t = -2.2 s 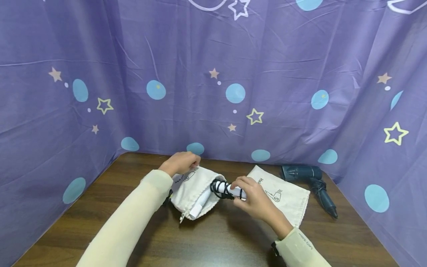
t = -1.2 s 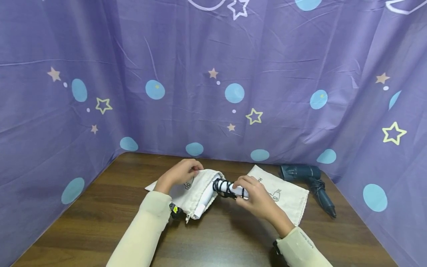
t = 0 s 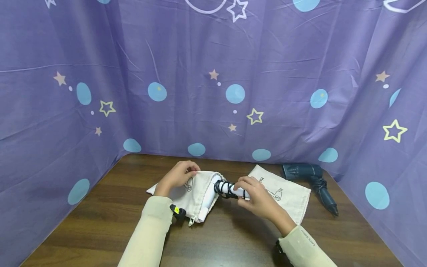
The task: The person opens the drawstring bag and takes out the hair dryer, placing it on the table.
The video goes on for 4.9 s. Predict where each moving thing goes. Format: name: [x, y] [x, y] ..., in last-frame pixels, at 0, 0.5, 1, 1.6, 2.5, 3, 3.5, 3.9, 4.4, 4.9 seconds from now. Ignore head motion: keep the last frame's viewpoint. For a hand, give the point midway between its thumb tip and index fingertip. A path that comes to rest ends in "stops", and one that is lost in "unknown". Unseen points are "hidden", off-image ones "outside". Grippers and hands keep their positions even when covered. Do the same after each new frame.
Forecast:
white hair dryer with wrapped black cord: [220, 188] [220, 184] [221, 184] [220, 184] [218, 185] [219, 184] [220, 184] [226, 175] stops
cream drawstring bag: [185, 194] [184, 192] [184, 192] [183, 194] [182, 196] [184, 197] [184, 197] [183, 197] [186, 194] [186, 204]
left hand: [193, 172] [191, 169] [189, 170] [186, 173] [185, 178] [196, 173] [192, 176] [192, 175] [192, 175] [193, 190]
right hand: [232, 194] [235, 191] [237, 190] [236, 190] [235, 192] [237, 190] [238, 190] [245, 183] stops

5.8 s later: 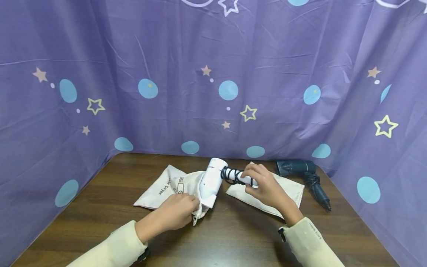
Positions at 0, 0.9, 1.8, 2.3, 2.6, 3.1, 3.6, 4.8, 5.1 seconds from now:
white hair dryer with wrapped black cord: [223, 174] [234, 166] [230, 156] [219, 156] [212, 158] [206, 157] [205, 159] [204, 163] [205, 164]
cream drawstring bag: [173, 190] [171, 202] stops
left hand: [184, 212] [181, 228] stops
right hand: [240, 182] [249, 175] [242, 165] [230, 165] [220, 166] [212, 165] [209, 166] [210, 173] [210, 175]

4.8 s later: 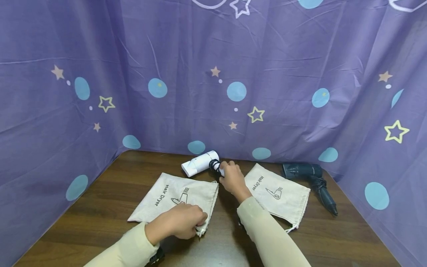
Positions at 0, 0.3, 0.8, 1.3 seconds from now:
left hand: [187, 226] [188, 226] [187, 227] [194, 235]

